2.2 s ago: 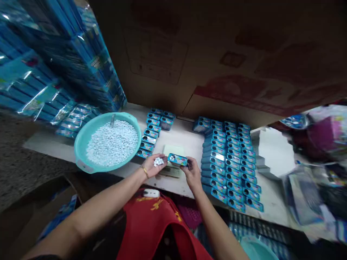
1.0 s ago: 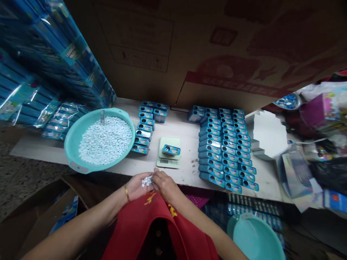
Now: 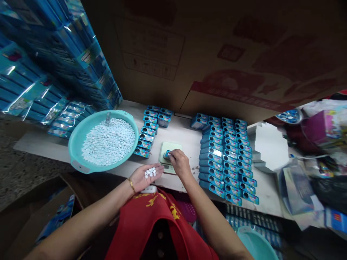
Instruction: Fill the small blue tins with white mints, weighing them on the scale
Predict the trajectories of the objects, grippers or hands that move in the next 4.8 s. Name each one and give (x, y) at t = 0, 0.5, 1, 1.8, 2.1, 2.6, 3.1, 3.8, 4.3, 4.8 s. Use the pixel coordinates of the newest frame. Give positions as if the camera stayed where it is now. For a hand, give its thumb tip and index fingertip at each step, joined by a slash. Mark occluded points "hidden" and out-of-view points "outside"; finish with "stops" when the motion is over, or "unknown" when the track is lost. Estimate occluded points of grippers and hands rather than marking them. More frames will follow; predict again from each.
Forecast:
handful of white mints: (150, 173) (141, 176) (142, 177) (144, 183) stops
left hand: (154, 166)/(159, 165) (145, 170)/(148, 167) (147, 171)/(150, 170) (150, 175)/(153, 176) (150, 175)/(155, 176) stops
right hand: (171, 156)/(168, 154) (193, 163)/(194, 160) (179, 160)/(176, 157) (150, 185)/(147, 184) (164, 173)/(160, 171) (175, 155)/(171, 152) (149, 186)/(145, 181) (171, 163)/(168, 160) (183, 158)/(181, 154) (174, 155)/(171, 152)

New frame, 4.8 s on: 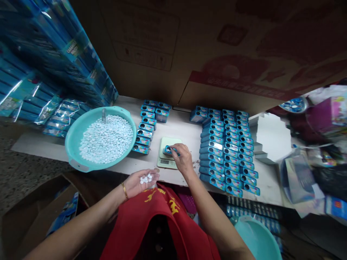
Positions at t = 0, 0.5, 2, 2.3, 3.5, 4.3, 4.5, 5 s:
small blue tin: (198, 116) (198, 116) (198, 116) (198, 116) (173, 147) (173, 147) (174, 148) (160, 151)
handful of white mints: (146, 178) (146, 177) (129, 175) (129, 176) (139, 178) hidden hidden hidden
left hand: (149, 171)/(156, 171) (149, 170)/(156, 170) (133, 168)/(136, 167) (133, 168)/(136, 168) (144, 167)/(148, 169) (111, 139)/(113, 135) (131, 146)/(136, 144) (151, 144)/(159, 146)
right hand: (173, 151)/(170, 147) (168, 164)/(164, 160) (175, 119)/(173, 114) (199, 120)/(198, 116) (144, 180)/(140, 176) (182, 156)/(187, 147) (177, 152)/(178, 144) (157, 168)/(145, 162)

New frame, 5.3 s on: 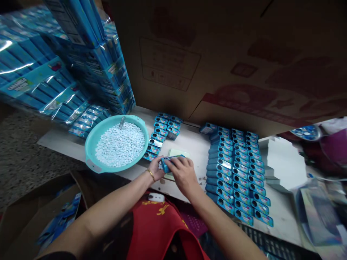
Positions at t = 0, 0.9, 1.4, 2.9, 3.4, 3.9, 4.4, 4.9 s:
small blue tin: (170, 163) (183, 164) stops
left hand: (165, 156)/(169, 157) (159, 179)/(163, 181) (159, 182)/(162, 183) stops
right hand: (173, 171)/(165, 163) (161, 192)/(155, 184) (159, 191)/(156, 188) (185, 164)/(182, 162) (198, 167)/(196, 164) (190, 165)/(188, 163) (186, 162)/(183, 161) (193, 165)/(189, 163)

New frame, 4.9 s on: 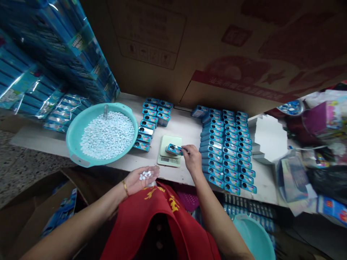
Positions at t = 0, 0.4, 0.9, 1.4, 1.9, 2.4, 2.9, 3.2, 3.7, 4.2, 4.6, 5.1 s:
small blue tin: (174, 149) (174, 149) (174, 149) (174, 149) (174, 149) (175, 145) (163, 124) stops
small blue tin: (200, 111) (200, 111) (200, 111) (200, 111) (200, 111) (200, 111) (200, 111) (199, 110) (177, 138) (175, 146) stops
handful of white mints: (145, 175) (144, 176) (145, 176) (144, 175) (131, 164) hidden hidden hidden (97, 140) (137, 167) (132, 172) (131, 171)
left hand: (149, 168)/(155, 168) (148, 169)/(154, 169) (150, 169)/(155, 168) (148, 170)/(154, 168) (135, 156)/(138, 156) unknown
right hand: (184, 149)/(181, 148) (178, 149)/(174, 147) (184, 153)/(182, 152) (178, 149)/(173, 148) (182, 158)/(187, 147) (177, 149)/(177, 141) (173, 126)/(173, 120) (198, 114)/(199, 109) (182, 138)/(180, 136) (152, 170)/(150, 164) (153, 173)/(152, 173) (164, 169)/(163, 169)

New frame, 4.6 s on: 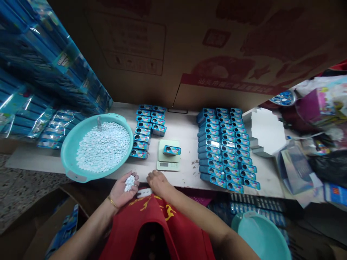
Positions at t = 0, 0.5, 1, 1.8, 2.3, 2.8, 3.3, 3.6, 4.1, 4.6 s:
small blue tin: (172, 150) (172, 150) (172, 151) (156, 155) (162, 141) (157, 137) (157, 135) stops
pale green digital scale: (169, 156) (169, 156) (169, 156) (169, 156) (169, 156) (169, 156) (171, 161) (170, 162) (177, 156) (186, 158)
handful of white mints: (130, 183) (128, 182) (120, 172) (139, 159) (133, 161) (129, 174) (133, 175) (132, 167) (141, 171) (161, 182)
left hand: (133, 175)/(134, 174) (132, 175)/(133, 174) (124, 164)/(125, 163) (141, 149)/(143, 151) (136, 151)/(137, 154) (133, 165)/(133, 167) (136, 166)/(137, 168) (136, 160)/(136, 161) (144, 165)/(143, 165) (166, 172)/(168, 172)
right hand: (152, 181)/(151, 181) (163, 176)/(162, 176) (175, 155)/(176, 148) (163, 160)/(157, 150) (163, 146)/(166, 139) (160, 142)/(163, 136) (166, 141)/(168, 133) (165, 140)/(166, 129) (168, 170)/(162, 164) (166, 181)/(162, 176)

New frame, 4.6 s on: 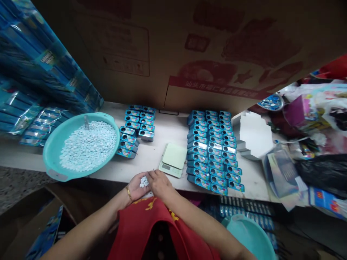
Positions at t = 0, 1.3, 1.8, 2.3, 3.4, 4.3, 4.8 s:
small blue tin: (202, 183) (170, 157) (176, 159) (176, 159) (152, 163) (159, 165) (176, 159)
handful of white mints: (144, 182) (127, 178) (142, 181) (144, 182) (139, 166) (146, 166) (136, 172)
left hand: (150, 173)/(151, 173) (131, 171)/(133, 171) (147, 173)/(150, 173) (150, 175)/(151, 174) (143, 156)/(144, 158) (149, 156)/(151, 159) (140, 165)/(142, 164)
right hand: (149, 182)/(145, 176) (170, 162)/(167, 158) (149, 181)/(147, 179) (151, 182)/(148, 179) (156, 169)/(152, 160) (164, 172)/(160, 161) (179, 163)/(182, 153)

